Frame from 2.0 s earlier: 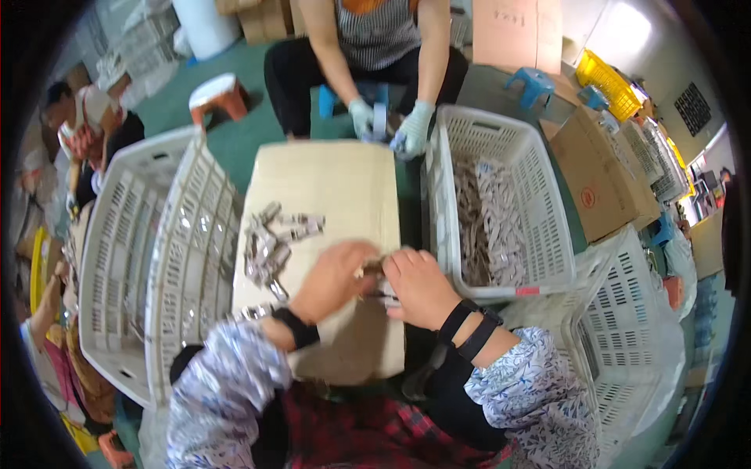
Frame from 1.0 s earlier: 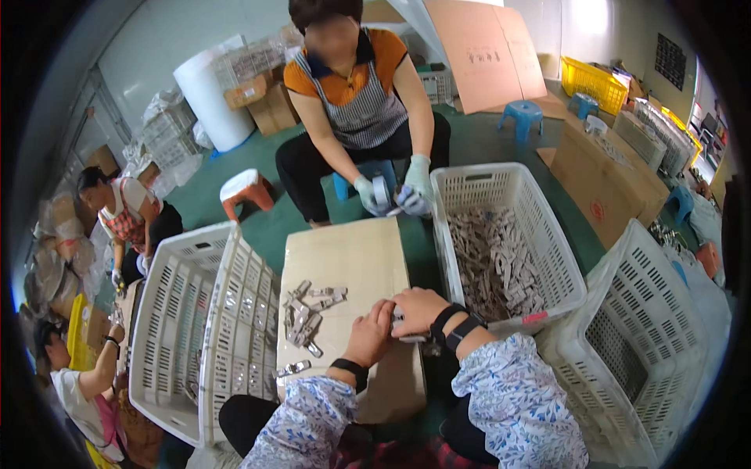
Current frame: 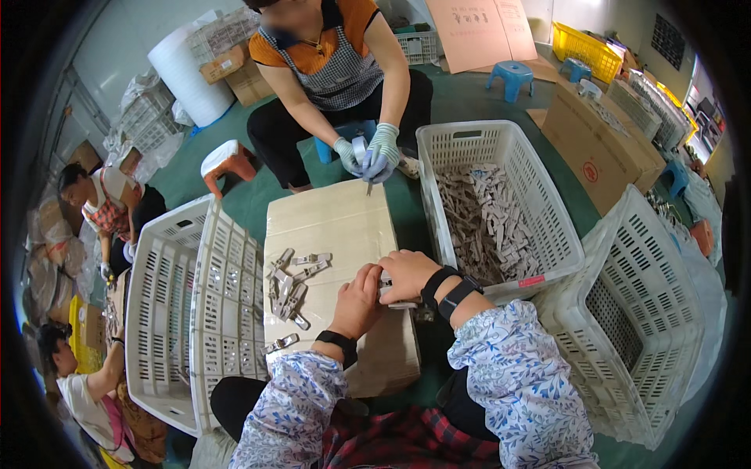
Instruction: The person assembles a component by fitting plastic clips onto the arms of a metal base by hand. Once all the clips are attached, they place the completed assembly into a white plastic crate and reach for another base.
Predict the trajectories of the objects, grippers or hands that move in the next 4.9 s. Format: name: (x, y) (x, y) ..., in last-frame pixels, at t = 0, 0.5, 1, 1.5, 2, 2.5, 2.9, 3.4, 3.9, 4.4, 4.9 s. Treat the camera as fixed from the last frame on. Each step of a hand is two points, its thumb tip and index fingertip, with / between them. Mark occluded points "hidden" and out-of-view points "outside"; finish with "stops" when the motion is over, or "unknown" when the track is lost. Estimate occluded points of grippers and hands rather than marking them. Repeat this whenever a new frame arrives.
metal base with grey clips attached: (392, 292) (392, 292) (391, 291) (393, 317) (377, 366) (373, 366) (381, 359) (387, 352) (389, 347) (383, 352) (384, 338)
left hand: (381, 301)/(379, 267) (378, 302)/(377, 267) (378, 303)/(378, 266) (380, 334)/(381, 295) (367, 347)/(368, 313) (392, 253)/(391, 249) (362, 255)/(361, 260) (370, 411)/(375, 401) (365, 380)/(375, 371) (336, 391)/(343, 378) (381, 372)/(348, 323)
right hand: (385, 300)/(383, 268) (385, 298)/(385, 271) (385, 296)/(386, 270) (388, 328)/(394, 303) (391, 387)/(385, 345) (392, 384)/(386, 349) (398, 378)/(394, 343) (398, 367)/(401, 331) (393, 337)/(394, 321) (407, 320)/(379, 353) (429, 310)/(403, 316)

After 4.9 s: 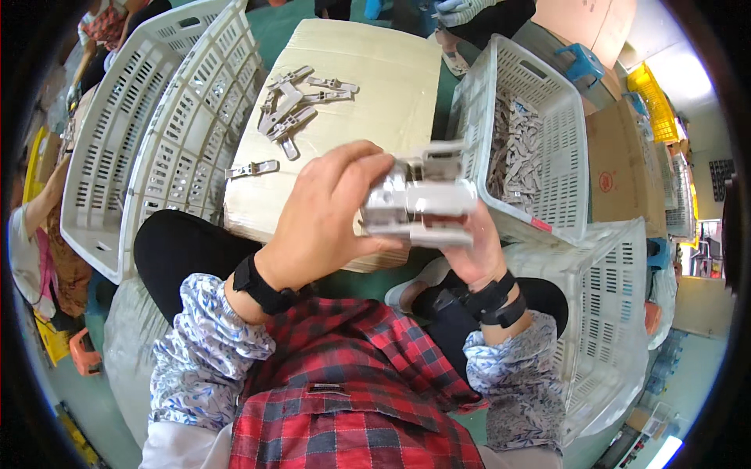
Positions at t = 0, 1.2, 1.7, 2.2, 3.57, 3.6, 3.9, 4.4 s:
metal base with grey clips attached: (405, 199) (423, 203) (407, 249) (402, 276) (381, 221) (383, 218) (389, 217) (391, 222)
left hand: (386, 241)/(387, 157) (413, 241)/(405, 196) (394, 321)/(394, 173) (366, 357)/(403, 207) (326, 239)/(317, 113) (314, 234)/(312, 111) (377, 272)/(384, 140) (392, 284)/(389, 163)
right hand: (465, 192)/(426, 186) (440, 203)/(426, 183) (377, 317)/(431, 188) (392, 335)/(406, 216) (401, 250)/(417, 213) (401, 250)/(419, 214) (412, 252)/(437, 220) (415, 249)/(443, 225)

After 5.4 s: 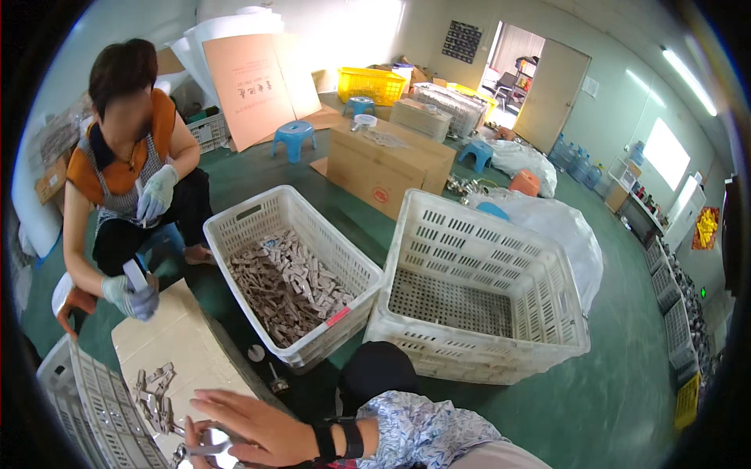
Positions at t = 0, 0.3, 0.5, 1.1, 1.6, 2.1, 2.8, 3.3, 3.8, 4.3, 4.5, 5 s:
metal base with grey clips attached: (211, 448) (229, 448) (241, 449) (223, 423) (229, 427) (225, 435) (227, 444) (236, 434) (225, 435) (241, 428) (238, 439) (253, 451)
left hand: (251, 462)/(189, 419) (275, 468)/(212, 418) (266, 460)/(207, 418) (200, 442)/(192, 403) (205, 441)/(192, 395) outside/(193, 411) outside/(194, 418) (246, 456)/(219, 418) (192, 447)/(221, 423) outside/(206, 427) outside/(195, 418) outside/(219, 421)
right hand: (227, 447)/(198, 399) (235, 463)/(205, 409) (226, 436)/(204, 400) (246, 442)/(230, 397) (242, 443)/(224, 383) outside/(215, 396) outside/(218, 401) outside/(231, 402) (261, 426)/(218, 404) (262, 457)/(231, 404) outside/(227, 413) (260, 450)/(243, 409)

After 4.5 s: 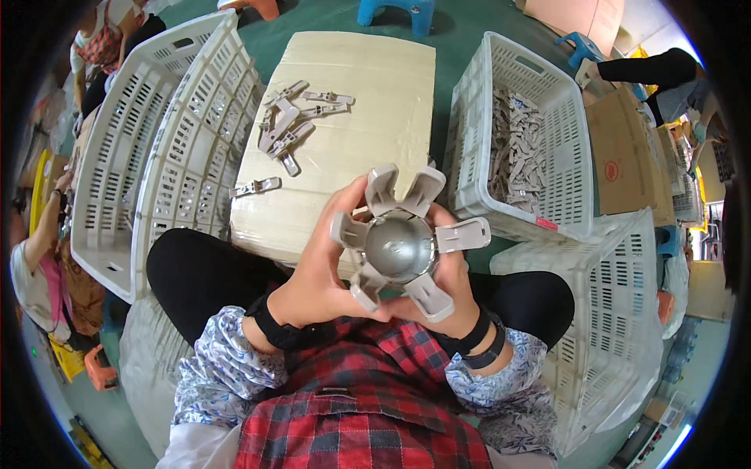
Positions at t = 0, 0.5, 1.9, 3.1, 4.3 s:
metal base with grey clips attached: (399, 245) (418, 282) (418, 240) hidden hidden
left hand: (388, 314)/(363, 175) (411, 356)/(393, 205) (417, 295)/(379, 187) (296, 244)/(317, 211) (193, 330)/(190, 323)
right hand: (375, 305)/(411, 204) (492, 319)/(437, 219) (487, 227)/(444, 186) (533, 161)/(525, 160) (447, 209)/(448, 197)

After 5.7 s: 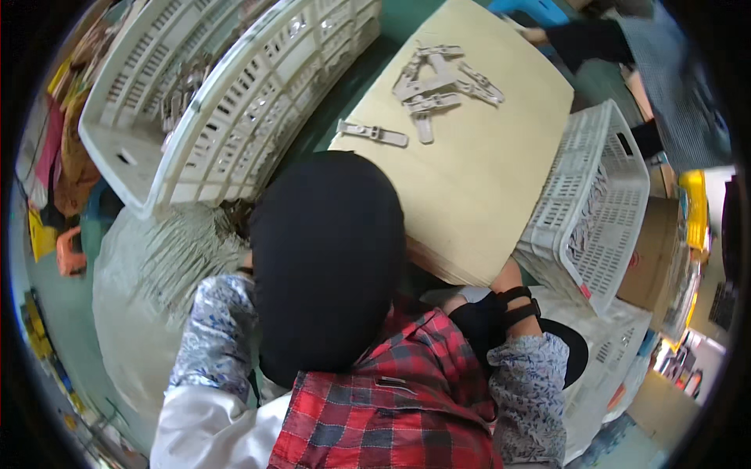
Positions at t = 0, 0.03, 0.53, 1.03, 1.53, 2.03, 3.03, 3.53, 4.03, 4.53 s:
round metal base with stem: hidden hidden hidden (414, 59) (470, 28) (483, 48) stops
round metal base with stem: hidden hidden hidden (365, 13) outside outside (471, 20) stops
strip of clear tape: hidden hidden hidden hidden hidden hidden (538, 64) (520, 200) (528, 195) (522, 196)
left hand: (279, 239)/(283, 223) (281, 237)/(285, 222) (266, 234)/(268, 214) (336, 51)/(365, 36) (450, 4)/outside outside (541, 68)/(524, 76) (489, 256)/(483, 264) (481, 265)/(476, 269) (478, 269)/(471, 263)
right hand: (476, 263)/(479, 251) (476, 263)/(479, 251) (481, 264)/(484, 257) (509, 273)/(521, 258) (491, 289)/(504, 279) (488, 293)/(499, 278) (484, 285)/(494, 272) (540, 252)/(554, 243) (497, 237)/(512, 226) (486, 244)/(513, 239)

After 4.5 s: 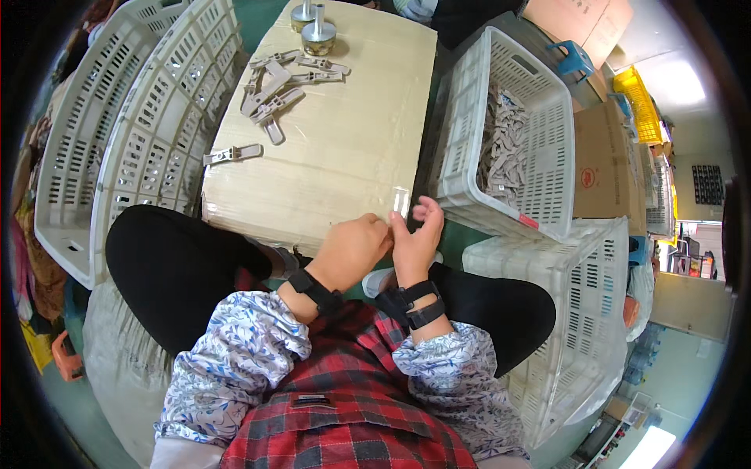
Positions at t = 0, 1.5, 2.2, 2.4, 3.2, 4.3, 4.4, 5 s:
grey plastic clip: (325, 64) (325, 64) (329, 70) (357, 71) (402, 221) (396, 218) (389, 216) hidden
left hand: (387, 241)/(379, 238) (382, 282)/(402, 247) (387, 284)/(404, 261) (385, 281)/(398, 256) (375, 281)/(385, 263) (377, 279)/(383, 259) (378, 279)/(385, 254) (386, 289)/(393, 266)
right hand: (394, 214)/(421, 199) (428, 205)/(412, 195) (341, 80)/(347, 69) (365, 82)/(374, 75) (418, 233)/(417, 214) (412, 231)/(408, 207) (401, 230)/(396, 205) (299, 189)/(291, 170)

